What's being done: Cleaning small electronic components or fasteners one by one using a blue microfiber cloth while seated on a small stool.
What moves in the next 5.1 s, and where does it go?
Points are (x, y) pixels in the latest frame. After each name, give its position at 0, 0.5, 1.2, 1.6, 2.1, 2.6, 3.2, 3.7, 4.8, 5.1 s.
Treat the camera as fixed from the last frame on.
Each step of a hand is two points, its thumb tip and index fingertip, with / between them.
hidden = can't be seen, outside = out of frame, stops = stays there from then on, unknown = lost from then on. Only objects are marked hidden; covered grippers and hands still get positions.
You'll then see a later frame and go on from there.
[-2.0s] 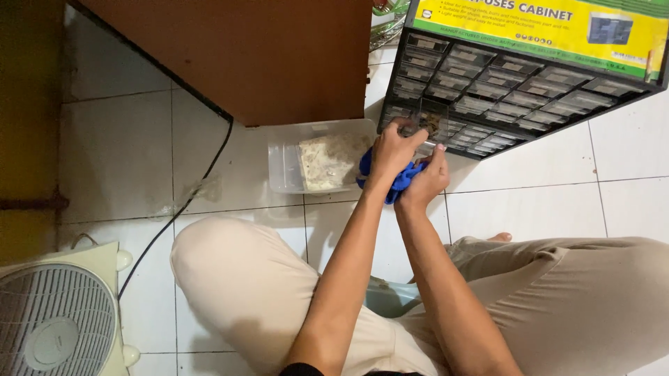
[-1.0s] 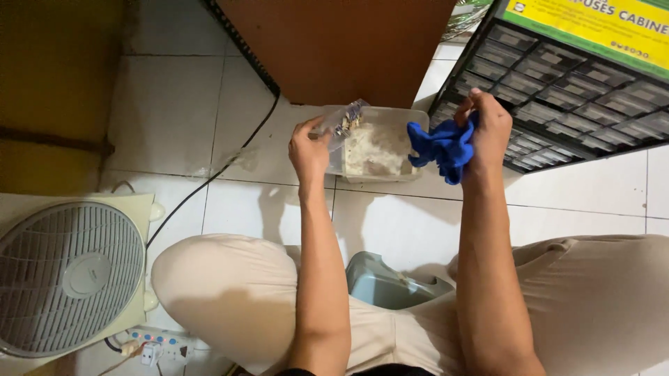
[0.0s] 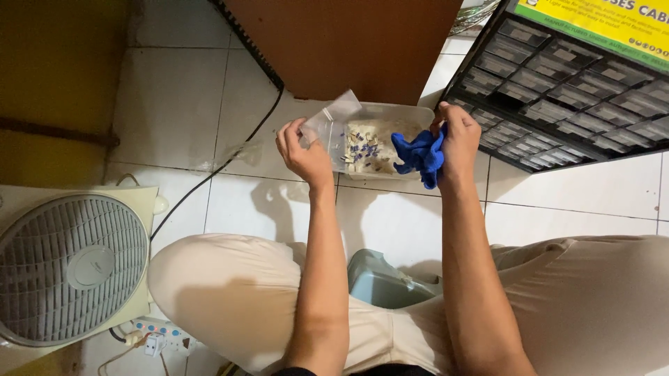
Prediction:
blue microfiber cloth: (420, 155) (408, 172) (421, 170) (424, 174) (468, 170) (472, 168) (476, 170) (483, 165) (481, 171) (481, 171)
small clear plastic drawer: (331, 116) (388, 106) (419, 110) (457, 124) (490, 118) (492, 120) (495, 120) stops
left hand: (307, 129)/(305, 121) (362, 120)/(359, 111) (395, 115)/(393, 109) (442, 123)/(439, 119) (496, 140)/(469, 126) (498, 137)/(476, 120) (499, 138)/(474, 128) (497, 136)/(474, 126) (502, 137)/(477, 127) (501, 131)/(477, 125)
right hand: (439, 103)/(431, 122) (396, 127)/(390, 128) (431, 120)/(423, 125) (459, 131)/(447, 139) (491, 112)/(478, 128) (507, 108)/(487, 123) (509, 112)/(490, 130) (516, 104)/(499, 118) (507, 118)/(489, 133) (505, 120)/(500, 127)

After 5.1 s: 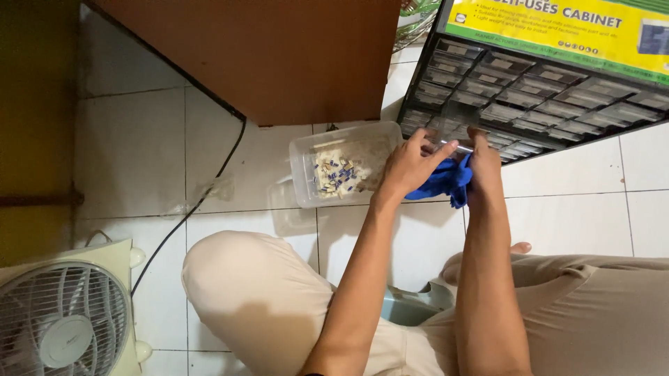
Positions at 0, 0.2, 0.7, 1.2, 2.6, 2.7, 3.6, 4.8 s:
blue microfiber cloth: (447, 181) (445, 182) (445, 184) (447, 188) (359, 175) (361, 172) (356, 167) (338, 142)
small clear plastic drawer: (453, 126) (453, 129) (448, 134) (449, 128) (427, 114) (427, 114) hidden hidden
small beige and blue component: hidden hidden hidden hidden (324, 148) (323, 147) (325, 151) (308, 145)
left hand: (457, 144)/(435, 137) (454, 145)/(433, 135) (451, 148)/(428, 137) (443, 143)/(431, 128) (306, 169)/(314, 158) (304, 171)/(313, 158) (321, 152)/(322, 143) (312, 141)/(300, 143)
right hand: (460, 130)/(458, 134) (454, 125)/(447, 140) (453, 137)/(446, 146) (424, 133)/(440, 167) (340, 154)/(344, 152) (341, 156)/(343, 155) (326, 158)/(332, 145) (322, 151)/(314, 137)

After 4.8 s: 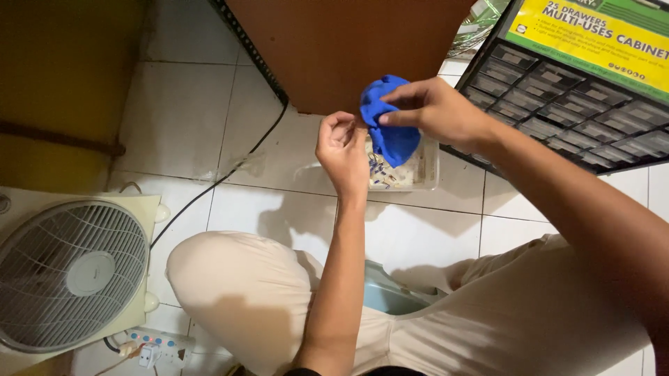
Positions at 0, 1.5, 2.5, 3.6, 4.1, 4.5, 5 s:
blue microfiber cloth: (390, 118) (387, 124) (394, 122) (395, 128) (397, 132) (396, 128) (391, 139)
small beige and blue component: (358, 121) (363, 115) (369, 115) (374, 116) (375, 120) (376, 114) (377, 124)
left hand: (363, 118)/(351, 118) (364, 116)/(350, 119) (369, 119)/(354, 117) (371, 121)/(359, 124) (373, 125)/(365, 122) (374, 121)/(363, 118) (374, 130)/(365, 121)
right hand: (374, 124)/(369, 110) (376, 113)/(373, 104) (387, 114)/(384, 109) (384, 119)/(384, 114) (386, 118)/(386, 114) (385, 116)/(386, 113) (380, 128)/(382, 121)

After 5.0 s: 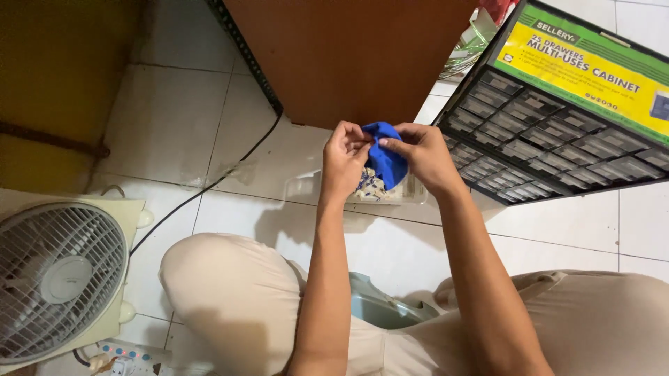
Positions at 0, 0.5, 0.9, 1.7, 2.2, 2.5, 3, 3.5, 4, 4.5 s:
left hand: (369, 145)/(361, 136) (372, 143)/(363, 134) (370, 145)/(361, 134) (369, 145)/(359, 134) (371, 142)/(359, 131) (371, 142)/(358, 131) (370, 142)/(357, 130) (369, 144)/(356, 132) (371, 142)/(354, 130) (365, 133)/(344, 123)

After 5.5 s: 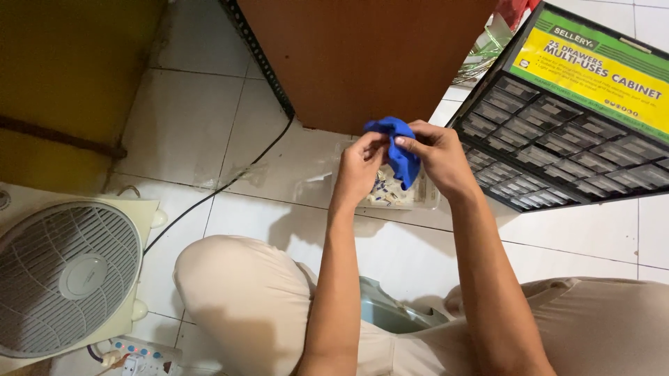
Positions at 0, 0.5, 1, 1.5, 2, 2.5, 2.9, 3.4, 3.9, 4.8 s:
blue microfiber cloth: (400, 150) (411, 142) (397, 152) (397, 156) (397, 155) (398, 158) (410, 146) (392, 161) (413, 164) (471, 184)
small beige and blue component: (385, 141) (387, 137) (378, 131) (380, 136) (381, 139) (383, 141) (381, 137) (379, 141) (405, 149) (493, 145)
left hand: (386, 147)/(391, 138) (382, 143)/(385, 139) (379, 136)/(380, 134) (378, 137)/(378, 135) (381, 140)/(380, 134) (381, 146)/(380, 137) (373, 140)/(374, 132) (377, 143)/(378, 136) (404, 148)/(400, 143) (488, 145)/(486, 138)
right hand: (390, 141)/(392, 137) (404, 130)/(406, 131) (386, 144)/(390, 138) (386, 146)/(390, 138) (386, 143)/(390, 138) (388, 146)/(389, 139) (407, 137)/(409, 131) (387, 148)/(388, 144) (418, 150)/(414, 143) (483, 164)/(484, 169)

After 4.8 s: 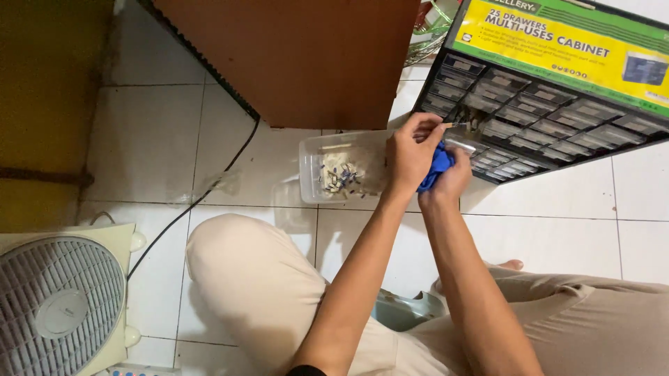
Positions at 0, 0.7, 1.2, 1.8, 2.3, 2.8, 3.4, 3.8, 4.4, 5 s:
blue microfiber cloth: (436, 167) (415, 162) (427, 149) (432, 151) (418, 162) (402, 145) (392, 159) (385, 162) (367, 157) (368, 155)
small clear plastic drawer: (439, 118) (439, 118) hidden hidden (445, 139) (448, 135) (439, 141) stops
small beige and blue component: (450, 125) (394, 119) (384, 119) (383, 120) (402, 135) (441, 142) hidden hidden hidden hidden
small beige and blue component: hidden hidden hidden hidden hidden hidden hidden (342, 156) (357, 143) (355, 148)
left hand: (444, 126)/(441, 120) (389, 120)/(384, 114) (376, 122)/(370, 116) (375, 124)/(369, 118) (399, 136)/(392, 127) (439, 145)/(438, 138) (349, 172)/(352, 171) (342, 162)/(340, 144) (360, 143)/(354, 135) (352, 156)/(356, 143)
right hand: (445, 145)/(447, 150) (450, 153)/(443, 160) (462, 122)/(455, 126) (459, 127)/(452, 135) (450, 151)/(449, 163) (431, 157)/(427, 164) (392, 142)/(391, 129) (383, 144)/(381, 134) (361, 152)/(365, 131) (361, 147)/(368, 130)

